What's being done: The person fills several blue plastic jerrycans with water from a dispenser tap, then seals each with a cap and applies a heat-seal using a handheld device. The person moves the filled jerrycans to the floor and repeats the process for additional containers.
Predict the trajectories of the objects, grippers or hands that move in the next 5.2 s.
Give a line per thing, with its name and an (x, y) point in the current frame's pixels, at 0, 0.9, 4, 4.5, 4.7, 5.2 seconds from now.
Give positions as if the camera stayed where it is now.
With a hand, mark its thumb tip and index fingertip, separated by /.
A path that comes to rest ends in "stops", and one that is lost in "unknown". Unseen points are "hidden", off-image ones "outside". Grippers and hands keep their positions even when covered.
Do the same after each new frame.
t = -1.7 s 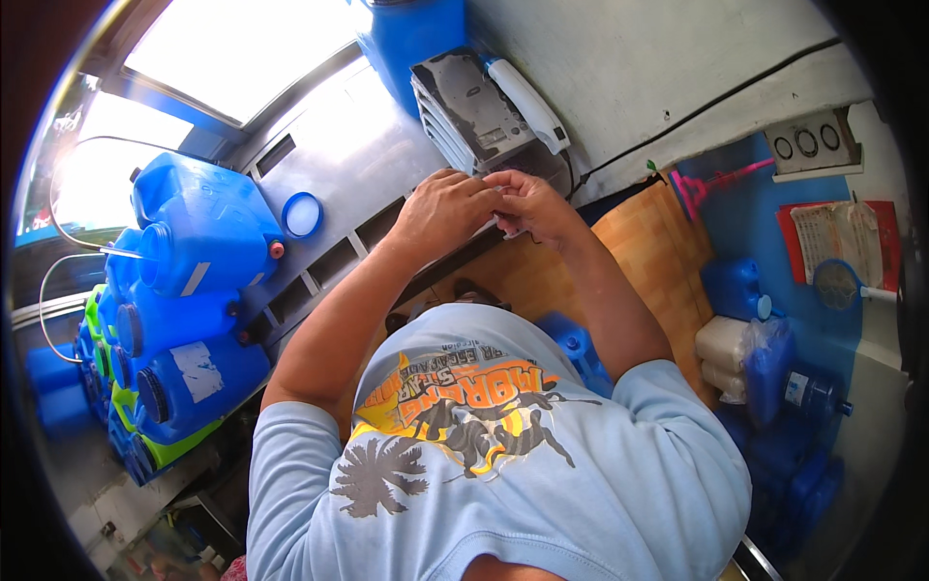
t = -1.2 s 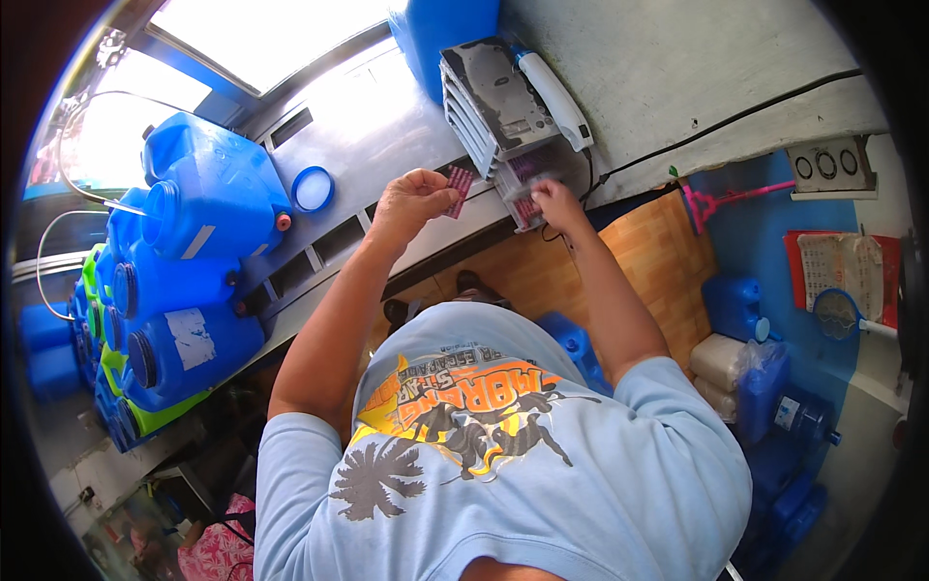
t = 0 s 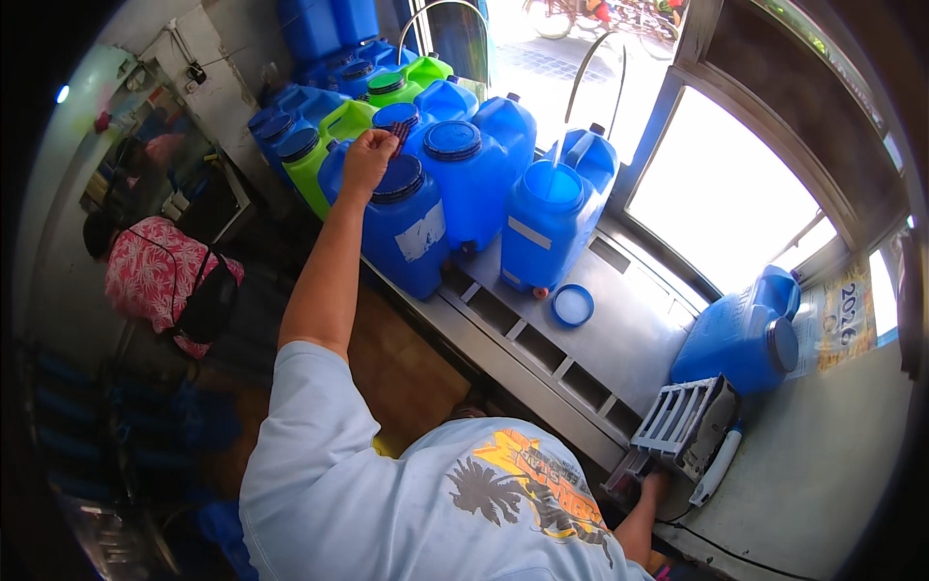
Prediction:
pink striped shrink seal: (399, 134) (354, 55) hidden (597, 130) stops
left hand: (395, 137)/(393, 139) (360, 54)/(356, 59) (612, 150)/(607, 143) (493, 30)/(452, 27) (383, 4)/(352, 22) outside
right hand: (654, 464)/(659, 467) (666, 494)/(671, 495) unknown

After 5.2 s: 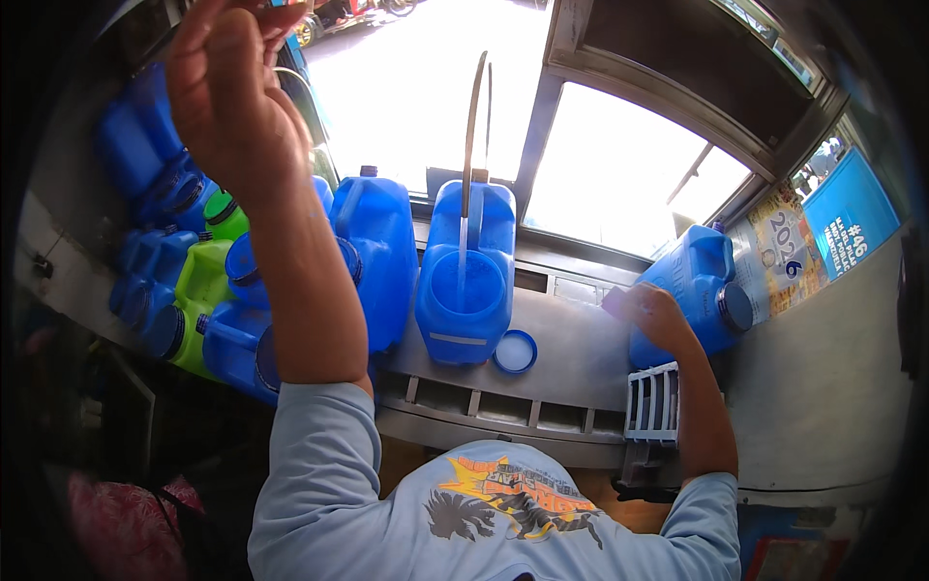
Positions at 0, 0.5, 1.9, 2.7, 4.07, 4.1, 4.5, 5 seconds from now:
white and blue heat gun: (714, 426) (714, 426) (714, 426) (714, 426) (714, 426) (714, 426) (717, 424) (657, 416)
purple printed shrink seal: (618, 304) (595, 362) (529, 387) (500, 397) (472, 370) (471, 371) (468, 363) (467, 360)
left hand: (236, 35)/(237, 3) (583, 357)/(577, 344) (527, 381)/(525, 384) (488, 396)/(485, 403) (464, 373)/(464, 377) (464, 374)/(464, 377) (462, 370)/(465, 370) (458, 363)/(464, 364)
right hand: (625, 310)/(625, 305) (614, 354)/(593, 360) (538, 381)/(537, 377) (513, 390)/(513, 392) (635, 405)/(652, 397) (656, 415)/(678, 410) (705, 453)/(725, 448) (654, 449)/(654, 432)

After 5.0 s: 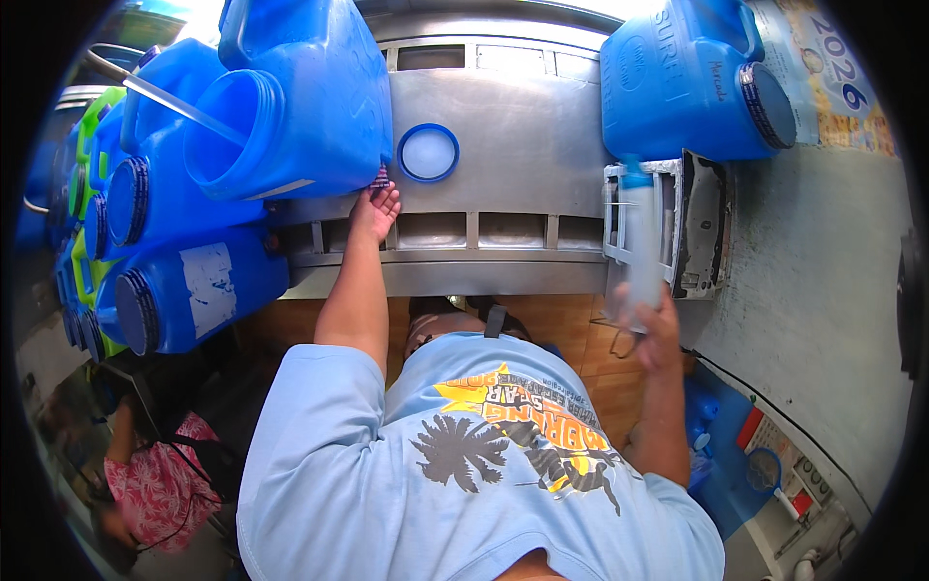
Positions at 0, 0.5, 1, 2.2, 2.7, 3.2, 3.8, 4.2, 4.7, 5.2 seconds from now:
white and blue heat gun: (642, 247) (433, 226) (440, 208) (426, 210) (427, 204) (431, 199) (435, 189) (423, 225) (397, 230) (400, 232)
left hand: (368, 184)/(378, 183) (362, 174)/(378, 173) (363, 175)/(379, 174) (366, 172)/(376, 177) (367, 172)/(376, 179) (363, 173)/(375, 179) (360, 173)/(376, 180) (357, 223)/(364, 222) (313, 312)/(315, 307) (311, 307)/(312, 300)
right hand: (636, 303)/(638, 270) (462, 245)/(446, 226) (457, 241)/(455, 213) (445, 244)/(443, 213) (448, 232)/(446, 209) (453, 222)/(450, 201) (458, 199)/(453, 186) (431, 265)/(441, 237) (389, 269)/(410, 244) (388, 272)/(412, 247)

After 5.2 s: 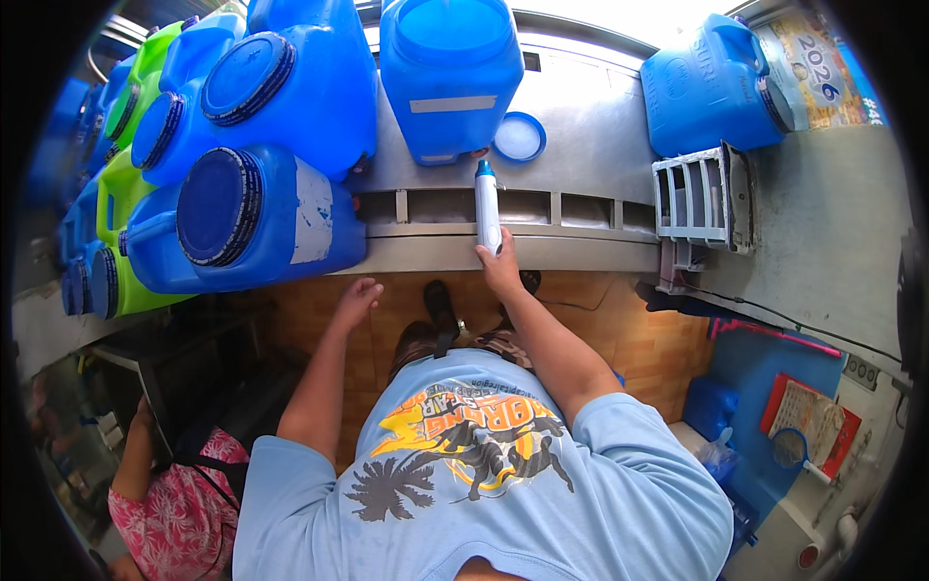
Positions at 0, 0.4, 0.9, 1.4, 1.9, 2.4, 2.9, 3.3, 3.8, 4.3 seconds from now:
white and blue heat gun: (488, 208) (496, 192) (534, 159) (536, 165) (606, 37) outside outside outside stops
left hand: (381, 285)/(375, 282) (404, 283)/(396, 281) (437, 252)/(427, 248) (335, 38)/(328, 33) outside outside outside outside outside outside
right hand: (474, 247)/(495, 225) (499, 227)/(515, 200) (554, 174)/(546, 159) (563, 168)/(546, 162) (647, 54)/(622, 47) outside outside outside outside outside

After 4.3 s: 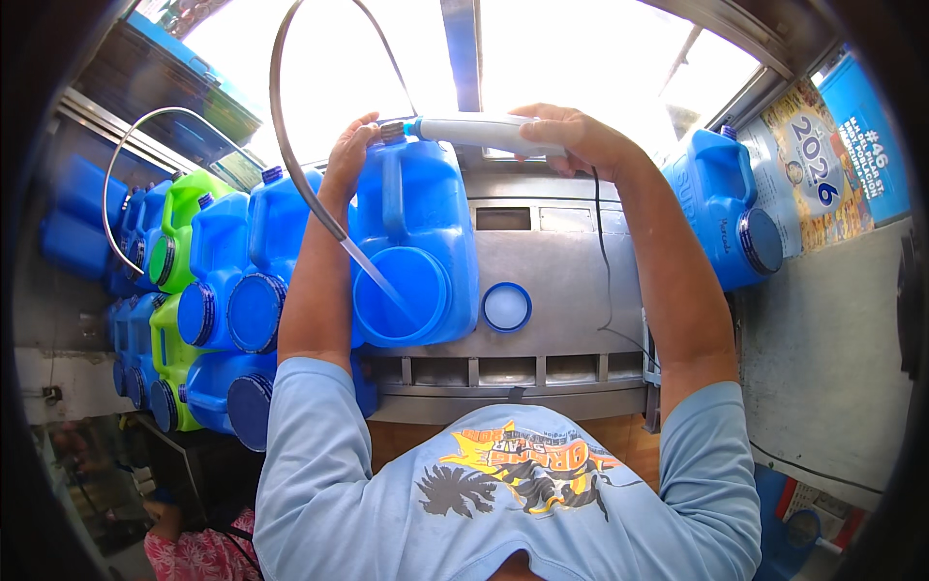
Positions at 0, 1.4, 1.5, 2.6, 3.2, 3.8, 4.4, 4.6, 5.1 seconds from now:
white and blue heat gun: (486, 134) (480, 125) (479, 125) (456, 103) (685, 270) (754, 384) (744, 355) stops
left hand: (373, 127)/(380, 116) (366, 120)/(376, 116) (367, 120)/(377, 116) (362, 116)/(379, 117) (393, 124)/(388, 110) (377, 120)/(370, 111) (384, 126)/(375, 121) (389, 129)/(383, 118) (381, 132)/(368, 125)
right hand: (525, 131)/(512, 121) (511, 121)/(507, 113) (510, 119)/(507, 112) (480, 96)/(484, 81) (731, 337)/(717, 287) (763, 421)/(765, 402) (733, 385)/(745, 382) (730, 383)/(744, 382) (736, 386)/(757, 381)

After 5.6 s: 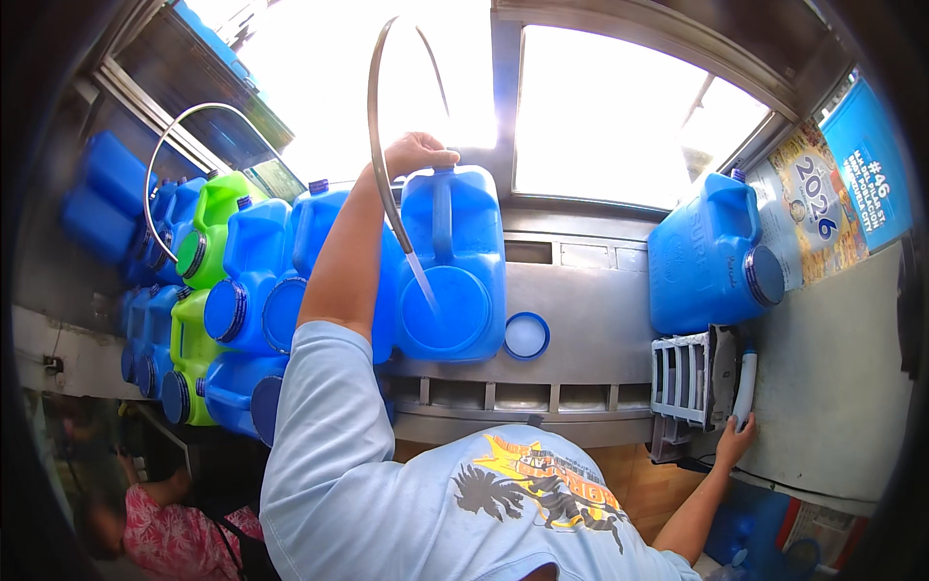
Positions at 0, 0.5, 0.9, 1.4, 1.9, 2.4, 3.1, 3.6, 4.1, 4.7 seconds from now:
round blue screw cap: (525, 336) (525, 336) (525, 336) (525, 336) (525, 336) (526, 336) (540, 343) (535, 385) (541, 376) (556, 376)
white inner cap liner: (525, 337) (525, 337) (525, 337) (525, 337) (525, 337) (526, 336) (540, 342) hidden hidden (512, 379)
left hand: (452, 162)/(448, 159) (456, 160)/(449, 164) (468, 161)/(438, 161) (467, 161)/(448, 173) (340, 173)/(380, 171) (465, 355)/(383, 300) (454, 344)/(379, 305) (465, 391)/(505, 379) (462, 381)/(524, 357) (506, 362)/(506, 350)
right hand: (734, 419)/(753, 412) (739, 414)/(756, 407) (742, 417)/(760, 410) (716, 356)/(734, 333) unknown

